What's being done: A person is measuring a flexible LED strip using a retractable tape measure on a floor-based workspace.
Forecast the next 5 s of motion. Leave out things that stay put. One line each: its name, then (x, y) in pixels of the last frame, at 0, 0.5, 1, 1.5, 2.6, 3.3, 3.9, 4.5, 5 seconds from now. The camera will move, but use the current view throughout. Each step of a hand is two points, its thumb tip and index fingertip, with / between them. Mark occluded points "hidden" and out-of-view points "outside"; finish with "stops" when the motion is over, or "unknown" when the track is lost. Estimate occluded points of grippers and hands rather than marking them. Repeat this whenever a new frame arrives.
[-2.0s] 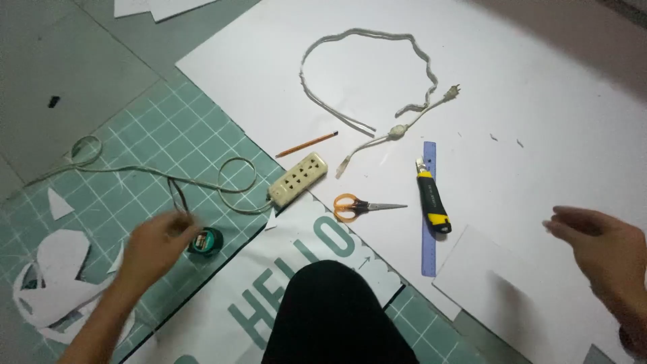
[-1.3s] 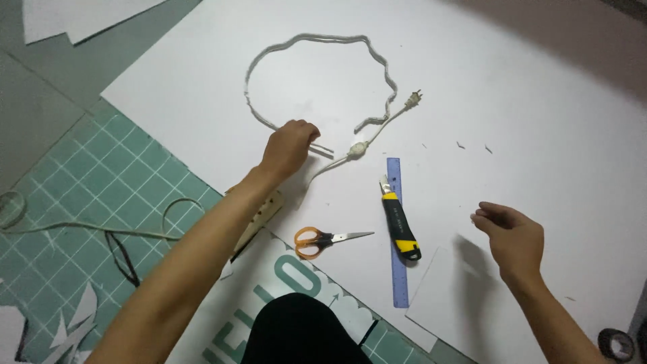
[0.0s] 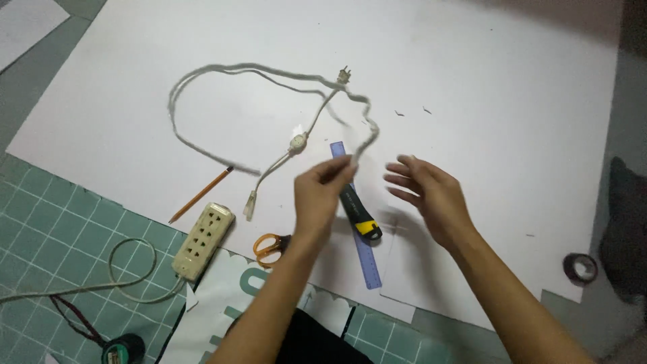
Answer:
white flexible LED strip: (248, 67) (280, 82) (277, 82) (275, 83) (251, 57) (279, 65) stops
black and yellow utility knife: (357, 210) (357, 210) (357, 210) (357, 210) (357, 210) (357, 210) (357, 210) (394, 201) (384, 201)
left hand: (357, 169)/(349, 159) (393, 205)/(377, 192) (399, 194)/(390, 184) (389, 196)/(383, 183) (225, 165)/(222, 158) (347, 151)/(340, 147) (431, 207)/(432, 199) (422, 216)/(414, 205) (433, 231)/(406, 214)
right hand: (411, 160)/(401, 160) (419, 168)/(401, 172) (401, 181)/(389, 187) (400, 185)/(390, 190) (283, 151)/(284, 154) (513, 224)/(519, 216) (589, 299)/(585, 290) (606, 320)/(611, 312) (598, 319)/(603, 312)

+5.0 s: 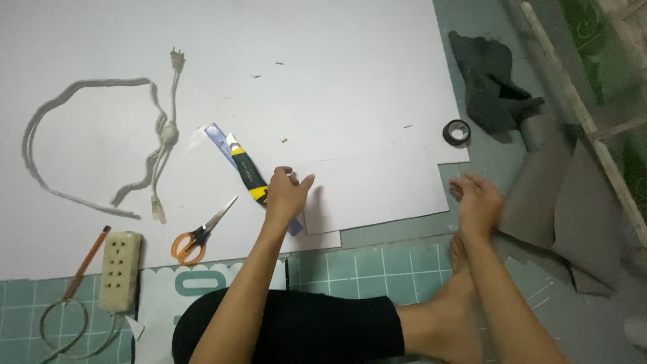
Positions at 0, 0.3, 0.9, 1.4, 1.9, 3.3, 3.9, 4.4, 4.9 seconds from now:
rectangular white foam board piece: (372, 188) (372, 188) (372, 188) (372, 188) (372, 188) (372, 188) (372, 189) (344, 167) (79, 203)
left hand: (313, 177)/(289, 173) (311, 175)/(293, 172) (241, 146)/(238, 145) (192, 156)/(192, 152) (301, 300)/(300, 295) (258, 184)/(271, 187) (297, 187)/(292, 188) (238, 228)/(234, 222) (49, 287)/(50, 287)
right hand: (463, 183)/(466, 175) (425, 142)/(428, 135) (406, 139)/(405, 128) (491, 183)/(493, 167) (492, 163)/(494, 161) (458, 177)/(454, 176) (449, 170)/(449, 170) (486, 143)/(430, 103) (364, 155)/(363, 156)

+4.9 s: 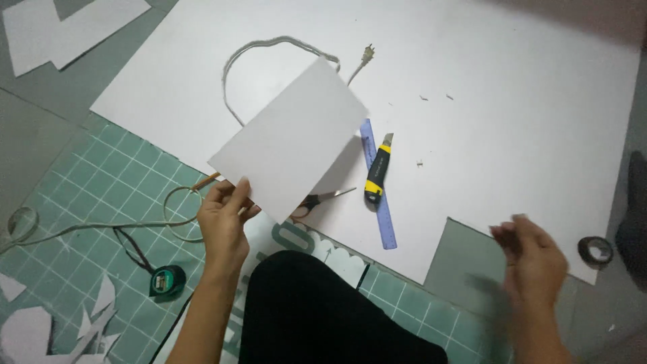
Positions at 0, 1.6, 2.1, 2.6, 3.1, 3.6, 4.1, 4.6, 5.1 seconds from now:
white flexible LED strip: (283, 38) (283, 38) (283, 38) (283, 38) (285, 61) (283, 65) (286, 77) (295, 78) (309, 66)
rectangular white foam board piece: (290, 139) (91, 66) stops
left hand: (240, 183)/(239, 184) (113, 147)/(116, 141) (153, 143)/(164, 133) (306, 192)/(307, 188) (298, 173)/(295, 154) (313, 162)/(312, 154) (380, 205)/(382, 201) (397, 223)/(396, 210) (366, 189)/(368, 183)

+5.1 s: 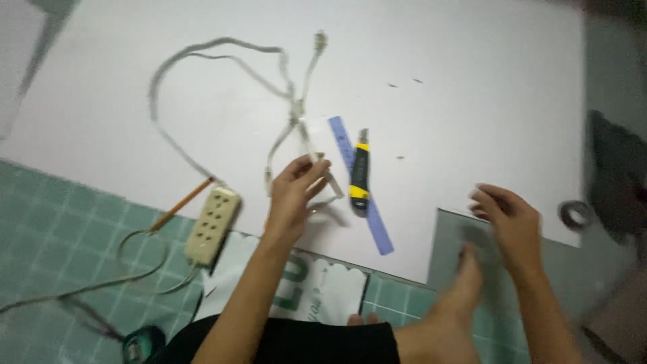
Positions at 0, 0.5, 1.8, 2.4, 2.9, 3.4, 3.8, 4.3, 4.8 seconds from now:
white flexible LED strip: (243, 43) (247, 65) (254, 61) stops
green and black tape measure: (144, 346) (144, 346) (308, 197) (388, 184) (383, 188) (383, 209) (362, 195) (380, 192) (413, 207)
left hand: (321, 165)/(322, 158) (332, 200)/(334, 190) (300, 207)/(292, 167) (388, 202)/(376, 156) (392, 216)/(381, 157) (399, 235)/(400, 192) (380, 208)/(375, 155) (395, 196)/(362, 157) (371, 178)/(372, 176)
right hand: (478, 198)/(480, 190) (349, 232)/(345, 213) (332, 245)/(334, 185) (395, 223)/(397, 179) (419, 192)/(415, 180) (477, 146)/(473, 145) (517, 131)/(510, 119) (404, 205)/(378, 202) (443, 198)/(395, 215)

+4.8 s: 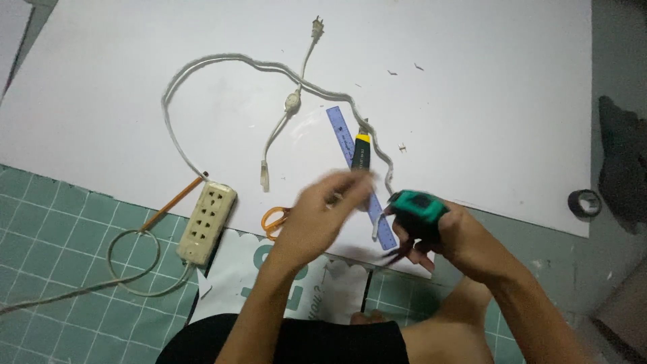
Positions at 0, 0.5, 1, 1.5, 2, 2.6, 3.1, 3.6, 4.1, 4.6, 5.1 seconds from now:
green and black tape measure: (418, 213) (402, 220) (431, 210) (435, 203) (410, 209) (399, 212) (427, 219) (431, 213) (421, 205) (406, 205) (395, 207)
left hand: (370, 187)/(372, 182) (377, 208)/(378, 185) (295, 162)/(296, 154) (288, 155)/(310, 151) (382, 187)/(384, 206) (380, 185)/(379, 206) (268, 141)/(284, 149) (235, 136)/(254, 145) (350, 184)/(348, 186) (368, 192)/(373, 201) (366, 187)/(368, 199)
right hand: (450, 207)/(398, 222) (389, 241)/(385, 206) (418, 214)/(412, 206) (411, 207)/(415, 198) (380, 212)/(394, 202) (390, 212)/(390, 201) (420, 224)/(412, 216) (420, 219)/(411, 210) (404, 209)/(399, 204) (377, 205)/(388, 204) (393, 200)/(386, 197)

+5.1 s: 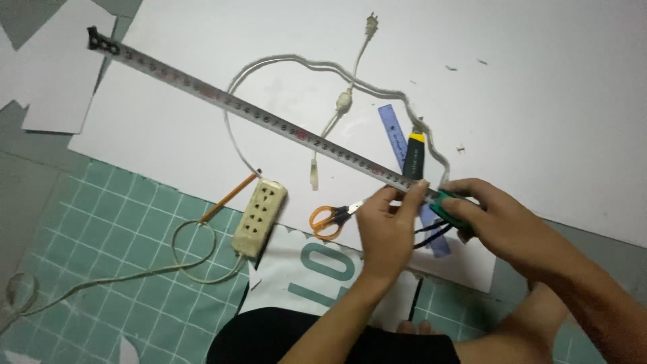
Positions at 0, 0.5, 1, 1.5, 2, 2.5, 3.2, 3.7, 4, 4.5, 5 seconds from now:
green and black tape measure: (452, 209) (529, 218) (515, 211) (502, 201) (476, 207) (467, 216) (491, 200) (525, 206) (519, 198) (482, 202) (472, 199)
left hand: (422, 187)/(423, 200) (310, 141)/(312, 143) (288, 137)/(298, 142) (458, 200)/(457, 199) (436, 189)/(440, 207) (425, 177)/(436, 200) (364, 151)/(377, 168) (296, 137)/(313, 150) (294, 135)/(311, 153) (434, 188)/(434, 193) (427, 176)/(427, 189)
right hand: (450, 202)/(441, 198) (519, 212)/(511, 215) (497, 216)/(486, 212) (476, 198)/(469, 202) (446, 212)/(457, 201) (451, 218)/(455, 194) (473, 212)/(463, 202) (509, 219)/(497, 201) (496, 209)/(489, 196) (462, 213)/(459, 191) (452, 206)/(449, 196)

